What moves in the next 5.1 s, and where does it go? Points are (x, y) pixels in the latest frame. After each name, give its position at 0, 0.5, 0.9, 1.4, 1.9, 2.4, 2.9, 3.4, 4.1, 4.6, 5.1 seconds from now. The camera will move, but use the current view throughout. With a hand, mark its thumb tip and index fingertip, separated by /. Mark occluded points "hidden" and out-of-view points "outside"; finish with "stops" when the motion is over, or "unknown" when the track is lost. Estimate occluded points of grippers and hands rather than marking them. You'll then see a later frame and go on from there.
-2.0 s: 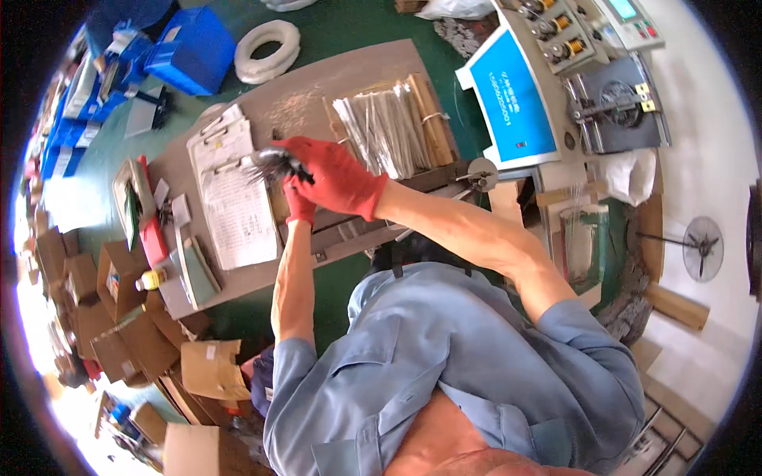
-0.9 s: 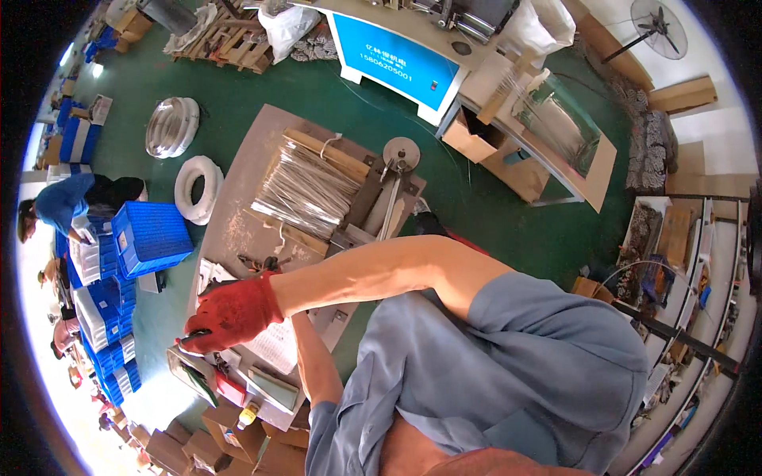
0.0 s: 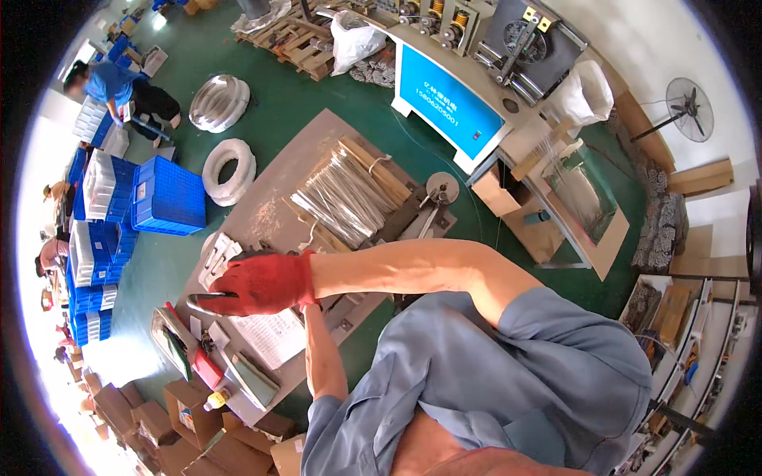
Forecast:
bundle of thin metal wires: (226, 286) (266, 250) (267, 247) (238, 248) (274, 198) (452, 194) (454, 216) (439, 188) (438, 194) (437, 195) (429, 201)
metal lever handle of the wire bender: (425, 226) (425, 226) (425, 226) (425, 226) (459, 230) (390, 153) stops
left hand: (299, 269)/(291, 262) (303, 255)/(293, 248) (301, 251)/(293, 245) (300, 262)/(291, 255) (328, 261)/(327, 251) (369, 262)/(373, 254) (410, 263)/(408, 259) (415, 239)/(408, 233) (418, 225)/(412, 212) stops
right hand: (239, 304)/(198, 295) (229, 263)/(196, 224) (230, 260)/(200, 225) (319, 262)/(306, 229) (430, 278)/(428, 260) (397, 253)/(383, 238) (471, 204)/(465, 203) (451, 174)/(445, 175) (463, 171)/(455, 168) (459, 177)/(453, 175) (443, 179)/(419, 177)

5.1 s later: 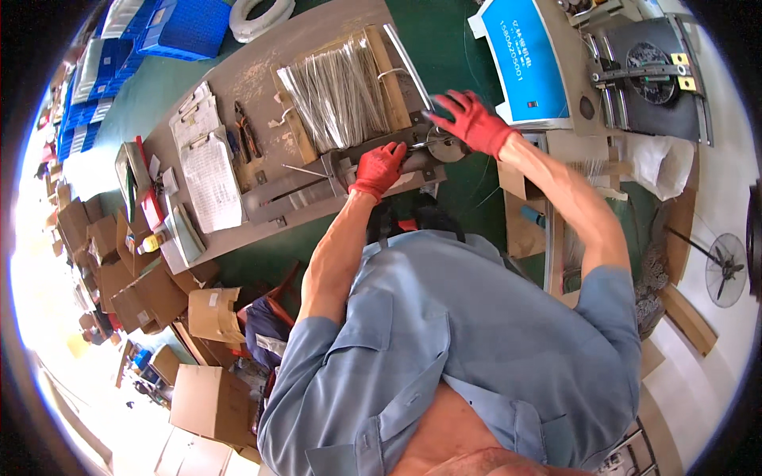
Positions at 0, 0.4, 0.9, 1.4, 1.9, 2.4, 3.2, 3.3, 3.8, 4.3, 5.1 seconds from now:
bundle of thin metal wires: (431, 142) (439, 141) (438, 140) (444, 144) (433, 143) (427, 143) (430, 100) (427, 101) (347, 78) hidden hidden
metal lever handle of the wire bender: (408, 68) (458, 59) (517, 142) (439, 234) (387, 213) (376, 202) (472, 220) (471, 214) (481, 209) (488, 211) (495, 214)
left hand: (400, 163)/(403, 146) (397, 163)/(400, 146) (395, 161)/(397, 145) (407, 157)/(405, 147) (405, 160)/(404, 153) (395, 159)/(402, 150) (417, 123)/(420, 126) (403, 129)/(410, 116) (343, 79)/(365, 82) (335, 129)/(357, 104) (352, 130)/(362, 92)
right hand: (459, 129)/(433, 113) (476, 139)/(442, 107) (476, 158)/(478, 127) (441, 175)/(457, 177) (430, 162)/(426, 160) (429, 162)/(422, 158) (470, 192)/(487, 180) (475, 193)/(491, 181) (479, 197)/(493, 182) (476, 198)/(493, 183) (484, 209)/(500, 196)

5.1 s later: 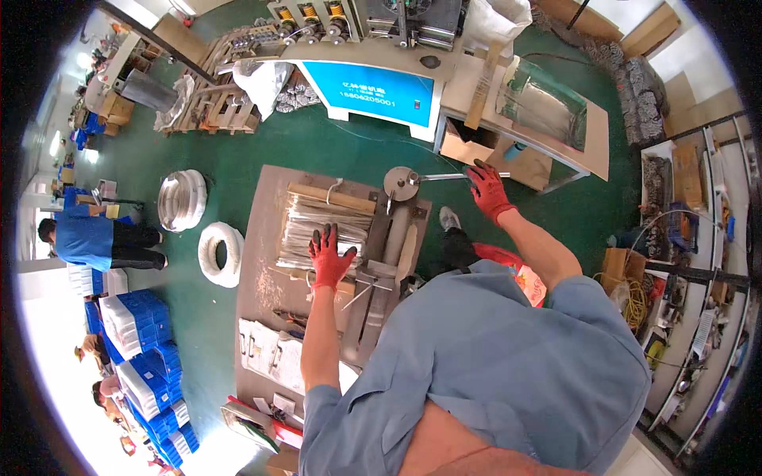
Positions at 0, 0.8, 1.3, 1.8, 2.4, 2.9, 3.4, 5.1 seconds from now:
metal lever handle of the wire bender: (462, 176) (395, 141) (345, 165) (288, 177) hidden hidden hidden hidden
single curved metal wire: hidden hidden hidden hidden (369, 60) (369, 60) (365, 56) (434, 125)
left hand: (355, 250)/(332, 224) (402, 180)/(386, 166) (380, 189)/(358, 188) (304, 165)/(282, 167) (315, 148)/(309, 150) (338, 134)/(333, 139) (384, 43)/(380, 39) (291, 84)/(294, 85)
right hand: (473, 188)/(468, 169) (480, 102)/(479, 91) (485, 121)/(484, 116) (452, 62)/(454, 69) (437, 55)/(438, 58) (444, 87)/(444, 82) (430, 59)/(429, 60) (443, 73)/(440, 79)

